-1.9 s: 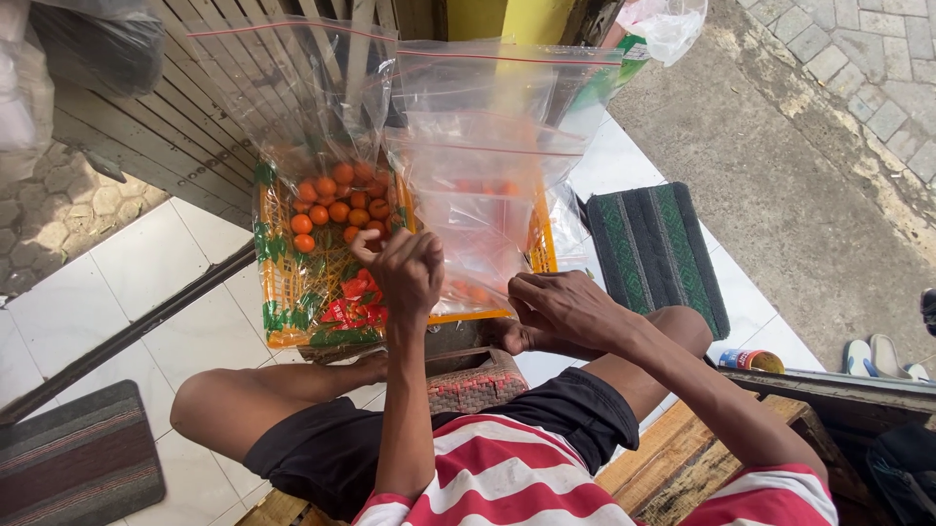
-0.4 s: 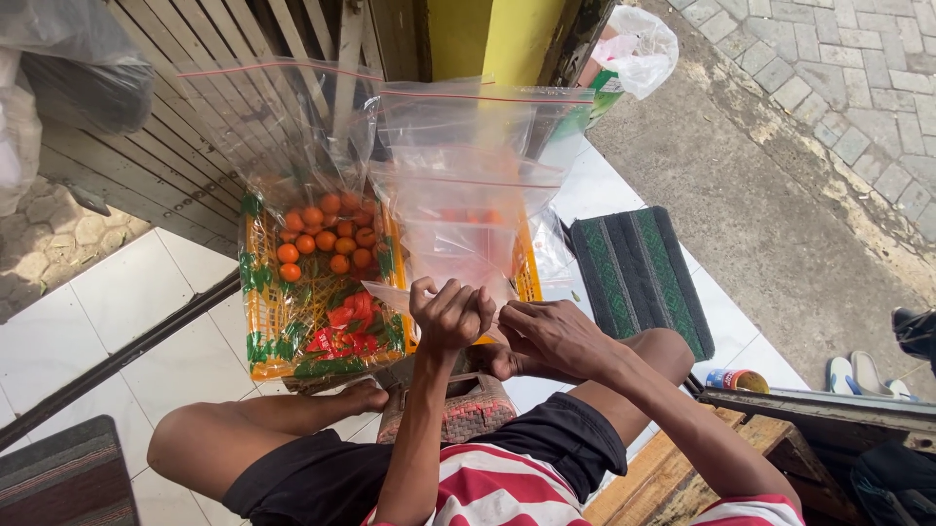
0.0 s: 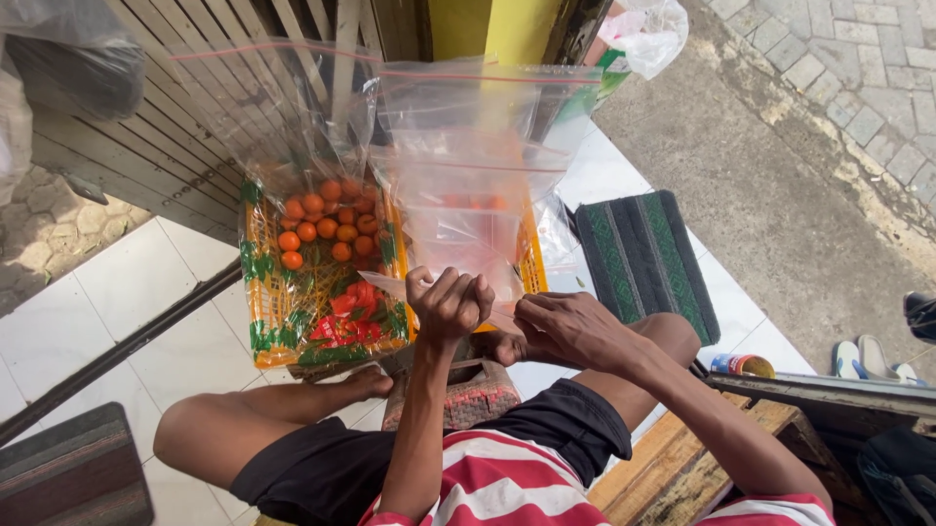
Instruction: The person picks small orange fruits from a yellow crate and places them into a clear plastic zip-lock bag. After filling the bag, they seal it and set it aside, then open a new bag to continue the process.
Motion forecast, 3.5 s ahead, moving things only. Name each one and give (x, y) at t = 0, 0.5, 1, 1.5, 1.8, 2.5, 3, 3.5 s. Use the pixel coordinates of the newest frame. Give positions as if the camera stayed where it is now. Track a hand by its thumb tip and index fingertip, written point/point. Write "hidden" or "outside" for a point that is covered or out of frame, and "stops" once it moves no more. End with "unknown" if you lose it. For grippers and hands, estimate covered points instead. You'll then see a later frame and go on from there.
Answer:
left hand: (480, 283)/(476, 297) (481, 279)/(476, 293) (476, 277)/(473, 292) (475, 273)/(472, 290) (472, 269)/(470, 288) (467, 269)/(468, 287) (465, 270)/(465, 286) (518, 272)/(503, 280)
right hand: (521, 325)/(532, 331) (535, 323)/(548, 332) (544, 329)/(553, 329) (559, 331)/(564, 329) (568, 332)/(573, 331) (574, 338)/(581, 337) (582, 335)/(589, 340) (506, 362)/(536, 273)

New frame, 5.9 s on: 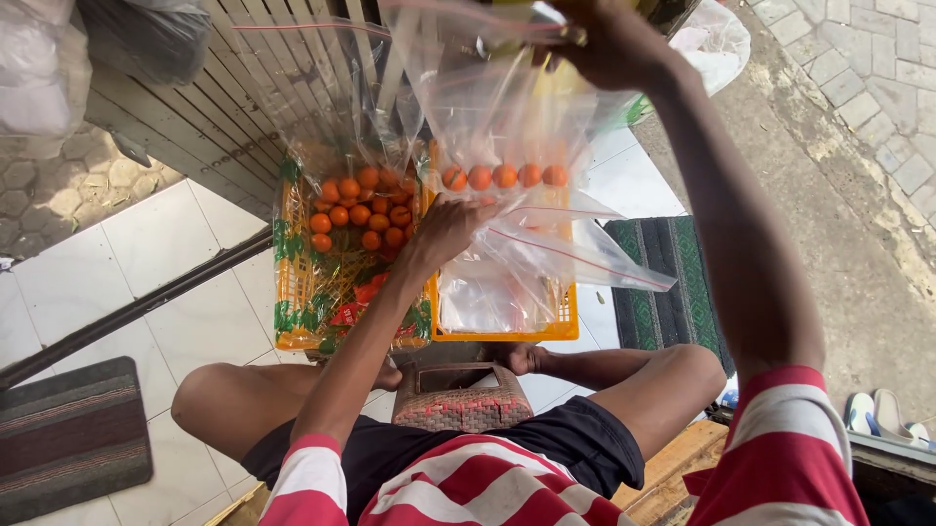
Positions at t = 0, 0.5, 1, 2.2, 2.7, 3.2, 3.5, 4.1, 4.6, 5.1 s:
clear zip-lock bag with oranges: (500, 110) (513, 101) (530, 90) stops
bunch of filled zip-lock bags: (541, 241) (517, 182) (532, 187) (540, 203) stops
empty clear zip-lock bag: (490, 295) (490, 295) (481, 295) (560, 340) (469, 286) (483, 270) (480, 306) (492, 308) (489, 287) (485, 297)
left hand: (454, 218)/(512, 196) (481, 176)/(479, 116) (467, 172)/(504, 130) (480, 317)/(484, 306) (439, 271)/(433, 259) (505, 281)/(505, 271) (520, 295)/(509, 280) (499, 293)/(501, 291) (487, 306)/(480, 312) (492, 302)/(486, 318)

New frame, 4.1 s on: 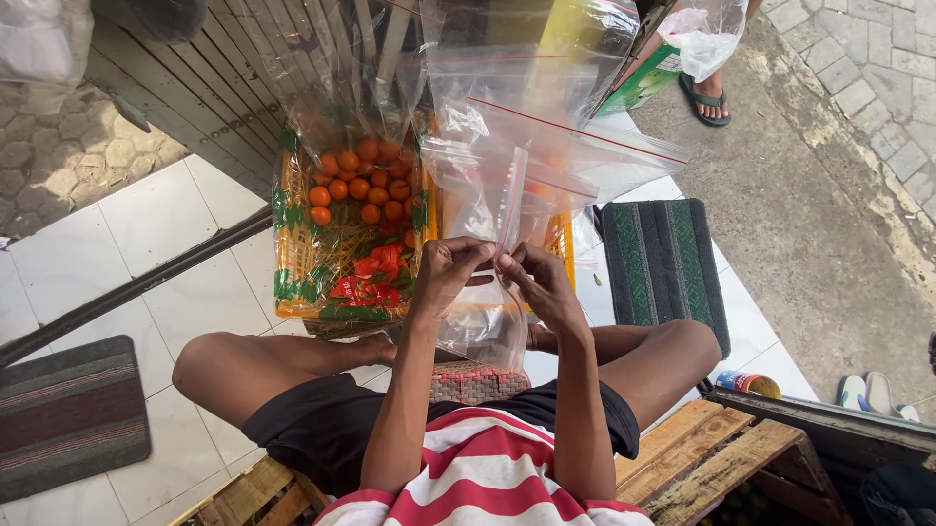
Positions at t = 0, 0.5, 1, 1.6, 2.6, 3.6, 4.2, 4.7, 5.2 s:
empty clear zip-lock bag: (490, 263) (487, 245) (483, 253) (492, 253) (535, 258) (554, 314) (562, 316) (544, 320) (540, 331)
left hand: (497, 247)/(499, 246) (485, 261)/(478, 269) (489, 256)/(484, 274) (458, 247)/(452, 264) (541, 285)/(534, 279) (593, 439)/(582, 443) (466, 241)/(450, 238) (454, 245)/(469, 251) (522, 408)/(486, 340)
right hand: (497, 258)/(501, 276) (484, 271)/(488, 279) (494, 259)/(494, 273) (532, 259)/(529, 274) (528, 295)/(520, 275) (531, 250)/(528, 230) (550, 229)/(540, 220) (561, 233)/(606, 225) (573, 248)/(545, 234)

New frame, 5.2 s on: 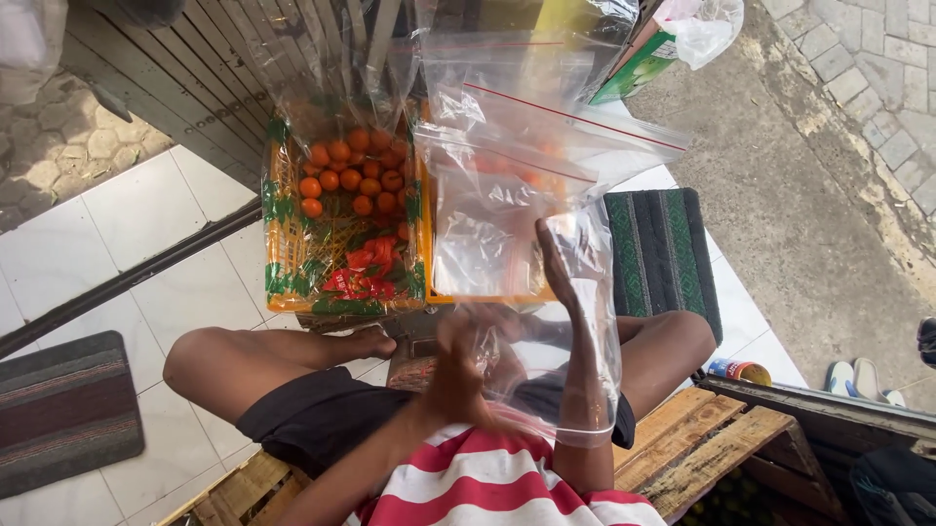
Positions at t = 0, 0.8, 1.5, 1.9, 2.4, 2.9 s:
empty clear zip-lock bag: (538, 321) (511, 290) (536, 271) (507, 270) (503, 254) (501, 259)
left hand: (522, 400)/(486, 332) (524, 315)/(544, 291) (474, 244)/(480, 216) (433, 271)/(412, 243) (422, 240)/(415, 228) (412, 249)/(424, 246)
right hand: (571, 238)/(544, 224) (523, 333)/(517, 315) (611, 277)/(606, 263) (598, 280)/(601, 256) (597, 264)/(594, 256) (590, 266)/(585, 265)

